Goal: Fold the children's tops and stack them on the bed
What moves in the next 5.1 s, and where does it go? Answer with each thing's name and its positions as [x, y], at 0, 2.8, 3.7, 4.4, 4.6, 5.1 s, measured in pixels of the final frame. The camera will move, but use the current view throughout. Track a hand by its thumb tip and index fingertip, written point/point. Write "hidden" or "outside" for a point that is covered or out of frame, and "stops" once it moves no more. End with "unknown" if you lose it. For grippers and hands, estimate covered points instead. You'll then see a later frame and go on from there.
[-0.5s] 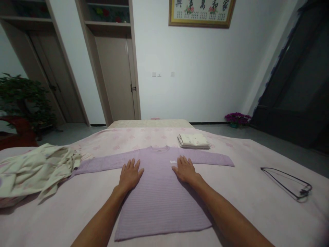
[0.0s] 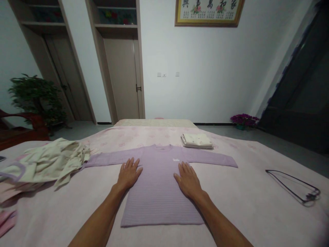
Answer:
lilac long-sleeved children's top: [159, 177] [160, 179] [166, 179] [170, 178] [170, 178] [170, 174]
left hand: [141, 168]/[138, 160] [150, 177]/[153, 167] [136, 189]/[135, 191] [153, 175]/[154, 167] [154, 171]/[155, 165] [151, 152]/[152, 146]

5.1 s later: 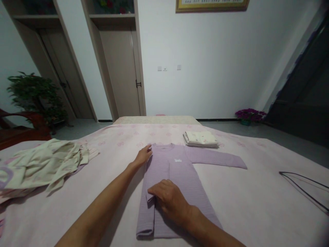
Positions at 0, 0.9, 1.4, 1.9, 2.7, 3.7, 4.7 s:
left hand: [151, 152]/[152, 146] [151, 153]/[151, 146] [152, 152]/[150, 147] [152, 151]/[151, 146] [147, 149]/[146, 148] [156, 153]/[152, 148] [165, 218]/[169, 190]
right hand: [157, 195]/[149, 194] [157, 205]/[150, 205] [149, 231]/[150, 209] [141, 236]/[142, 209] [143, 237]/[138, 208] [142, 239]/[138, 208] [166, 176]/[161, 168]

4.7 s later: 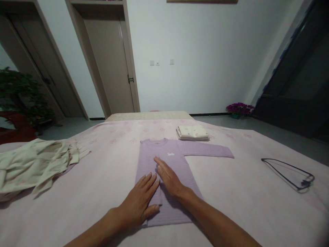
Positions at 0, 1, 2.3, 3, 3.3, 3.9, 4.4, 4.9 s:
lilac long-sleeved children's top: [163, 175] [163, 175] [168, 175] [165, 176] [165, 176] [158, 175] [159, 163] [158, 167]
left hand: [158, 208]/[161, 182] [154, 234]/[165, 203] [160, 165]/[161, 160] [152, 145]/[152, 145] [147, 141]/[146, 141] [140, 139]/[138, 139] [165, 177]/[174, 172] [173, 186]/[177, 186]
right hand: [158, 169]/[153, 162] [175, 170]/[174, 158] [183, 151]/[182, 140] [195, 186]/[191, 176] unknown

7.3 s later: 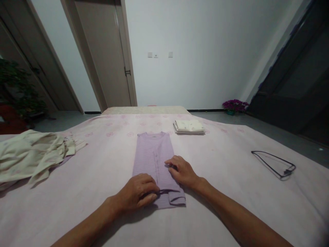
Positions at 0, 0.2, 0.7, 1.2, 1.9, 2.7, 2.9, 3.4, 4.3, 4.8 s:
left hand: [156, 195]/[160, 194] [154, 198]/[157, 200] [153, 202]/[156, 203] [173, 200]/[174, 201] [174, 196]/[172, 199] [178, 201]/[177, 199] [173, 198]/[174, 200] [157, 210]/[157, 210] [157, 204]/[157, 206] [156, 199]/[156, 201]
right hand: [172, 168]/[166, 165] [171, 172]/[166, 171] [172, 176]/[167, 178] [176, 170]/[173, 168] [183, 195]/[182, 199] [190, 203]/[189, 208] [188, 200]/[190, 207] [184, 198]/[182, 199] [179, 191]/[179, 192] [173, 203]/[174, 208]

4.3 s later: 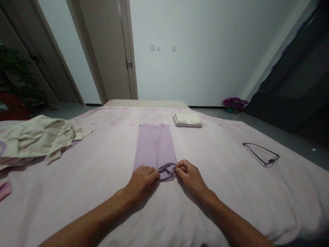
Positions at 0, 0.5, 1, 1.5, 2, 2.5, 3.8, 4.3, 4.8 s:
left hand: [157, 179]/[157, 180] [156, 174]/[156, 176] [158, 182]/[156, 185] [160, 190]/[159, 191] [158, 189]/[156, 195] [160, 191]/[160, 194] [135, 163]/[139, 158] [81, 155]/[76, 157] [124, 157]/[124, 151]
right hand: [176, 169]/[176, 170] [170, 178]/[170, 183] [175, 185]/[175, 190] [179, 180]/[176, 180] [186, 184]/[177, 180] [180, 176]/[175, 176] [176, 164]/[170, 158] [212, 160]/[210, 154] unknown

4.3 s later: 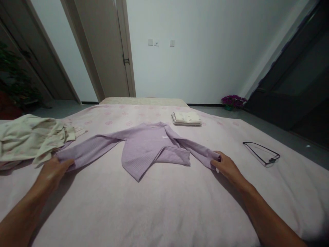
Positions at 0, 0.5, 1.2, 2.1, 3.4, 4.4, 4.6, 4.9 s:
lilac long-sleeved children's top: [150, 146] [149, 150] [149, 155] [149, 156] [147, 145] stops
left hand: [73, 157]/[66, 159] [118, 158]/[119, 152] [101, 184]/[105, 187] unknown

